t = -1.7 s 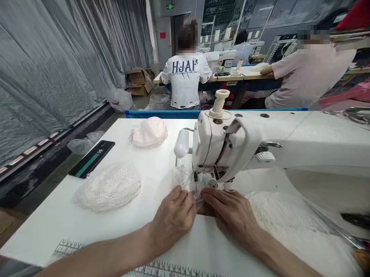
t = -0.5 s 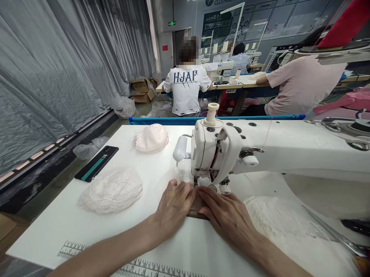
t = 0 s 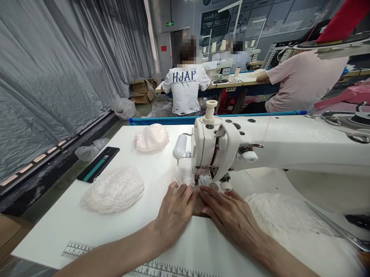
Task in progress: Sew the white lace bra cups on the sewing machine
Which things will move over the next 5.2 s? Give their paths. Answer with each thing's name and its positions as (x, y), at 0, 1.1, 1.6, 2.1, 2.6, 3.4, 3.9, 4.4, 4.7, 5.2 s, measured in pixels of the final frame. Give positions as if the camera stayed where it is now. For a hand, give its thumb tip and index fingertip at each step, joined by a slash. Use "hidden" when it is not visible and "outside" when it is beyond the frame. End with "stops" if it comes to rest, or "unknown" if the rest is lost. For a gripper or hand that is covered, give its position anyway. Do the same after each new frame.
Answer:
white lace bra cup: (187, 176) (172, 247) (180, 273) outside outside outside outside outside outside outside
left hand: (191, 201)/(199, 192) outside (185, 242)/(183, 238) unknown
right hand: (205, 202)/(200, 195) (196, 222)/(200, 208) (194, 242)/(193, 234) unknown

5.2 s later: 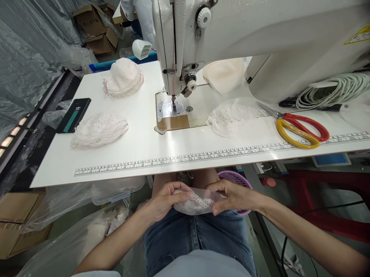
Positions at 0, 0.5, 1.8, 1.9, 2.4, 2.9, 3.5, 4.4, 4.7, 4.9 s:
white lace bra cup: (195, 202) (193, 202) (193, 202) (192, 201) (192, 203) (191, 204) (190, 207) (201, 206) (208, 196) (205, 199)
left hand: (193, 195)/(192, 194) (189, 185)/(188, 192) (188, 197)/(187, 193) (186, 196)/(185, 193) (180, 187)/(186, 187) (188, 195)/(187, 192) (194, 200)/(197, 198) (208, 202)/(195, 208) (207, 195)/(197, 202) (206, 195)/(198, 203)
right hand: (213, 213)/(209, 210) (210, 210)/(206, 207) (207, 205)/(204, 204) (209, 205)/(205, 203) (210, 203)/(204, 202) (201, 201)/(203, 204) (199, 199)/(196, 198) (219, 202)/(214, 213) (225, 194)/(223, 201) (216, 196)/(214, 196)

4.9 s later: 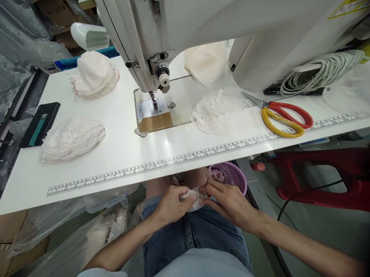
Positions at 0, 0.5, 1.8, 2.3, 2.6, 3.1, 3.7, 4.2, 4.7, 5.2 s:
white lace bra cup: (194, 200) (194, 199) (205, 201) (196, 203) (201, 208) (198, 206) (199, 200) (199, 202) (198, 201) (196, 201)
left hand: (196, 196)/(188, 205) (193, 195)/(186, 205) (205, 197)/(204, 203) (199, 204)/(200, 201) (193, 211)/(198, 214) (194, 208)/(198, 211) (193, 205)/(196, 207) (190, 204)/(193, 209) (193, 205)/(198, 210) (195, 207)/(198, 211)
right hand: (205, 196)/(203, 195) (205, 194)/(206, 201) (223, 190)/(214, 180) (208, 199)/(206, 204) (213, 206)/(212, 210) (203, 203)/(203, 208) (211, 203)/(202, 197) (217, 194)/(217, 203) (205, 200)/(203, 203) (205, 200)/(203, 203)

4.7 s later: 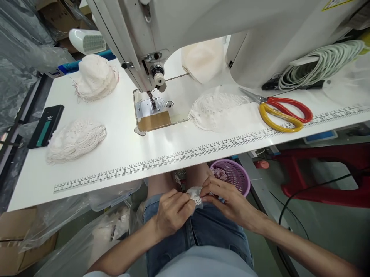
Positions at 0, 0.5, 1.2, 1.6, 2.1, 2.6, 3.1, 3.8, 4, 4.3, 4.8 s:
white lace bra cup: (195, 197) (194, 197) (190, 197) (187, 208) (182, 208) (185, 211) (186, 207) (184, 209) (185, 207) stops
left hand: (191, 201)/(195, 205) (193, 202)/(195, 206) (187, 193)/(191, 195) (185, 197)/(182, 200) (180, 197)/(182, 205) (179, 211)/(179, 210) (185, 207)/(182, 205) (186, 200)/(186, 204) (180, 196)/(181, 206) (180, 216)/(178, 208) (175, 200)/(176, 208)
right hand: (203, 195)/(200, 199) (202, 195)/(202, 199) (201, 214)/(192, 184) (197, 206)/(199, 212) (194, 214)/(194, 211) (193, 209)/(195, 214) (198, 219)/(196, 215) (190, 209)/(192, 211) (192, 207)/(194, 210) (192, 206)/(194, 209) (192, 200)/(196, 205)

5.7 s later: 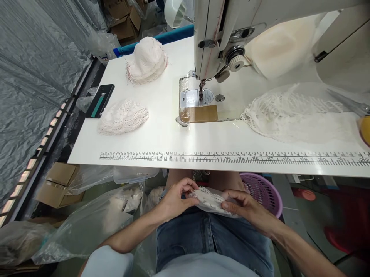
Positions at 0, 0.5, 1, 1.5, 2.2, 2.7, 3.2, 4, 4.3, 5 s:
white lace bra cup: (209, 201) (212, 201) (212, 202) (212, 204) (208, 202) (206, 214) (194, 214) (196, 215) (197, 218) (201, 217)
left hand: (201, 201)/(197, 191) (205, 196)/(201, 195) (202, 194)/(199, 195) (204, 196)/(200, 200) (198, 198)/(195, 195) (197, 218)/(200, 215) (193, 212)/(194, 210) (196, 212)/(196, 210) (198, 223)/(197, 214) (199, 214)/(190, 210)
right hand: (222, 203)/(224, 209) (222, 201)/(222, 205) (222, 200)/(222, 205) (222, 199)/(221, 203) (218, 199)/(221, 205) (217, 217)/(218, 220) (207, 219)/(210, 224) (205, 226)/(208, 224) (200, 221)/(206, 226) (224, 233)/(221, 232)

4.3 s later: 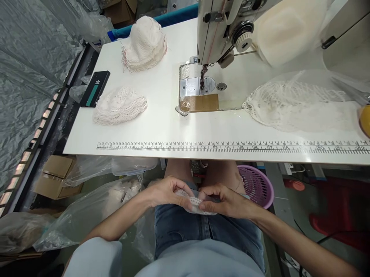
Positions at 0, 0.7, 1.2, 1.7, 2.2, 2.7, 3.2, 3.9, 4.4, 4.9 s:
white lace bra cup: (196, 205) (200, 204) (198, 198) (202, 201) (208, 209) (206, 218) (204, 216) (190, 185) (193, 118) (195, 100)
left hand: (196, 210)/(196, 202) (198, 201)/(189, 198) (198, 195)/(190, 190) (200, 195)/(192, 191) (204, 202)/(193, 194) (207, 206)/(199, 201) (206, 205)/(199, 200) (196, 170)/(191, 170) (196, 86)/(202, 93) unknown
right hand: (199, 208)/(204, 212) (222, 218)/(218, 217) (216, 210)/(218, 213) (222, 218)/(215, 212) (224, 220)/(219, 217) (208, 201)/(198, 185) (208, 199)/(208, 200) (225, 192)/(211, 191) (218, 100)/(209, 110) (219, 92)/(207, 102)

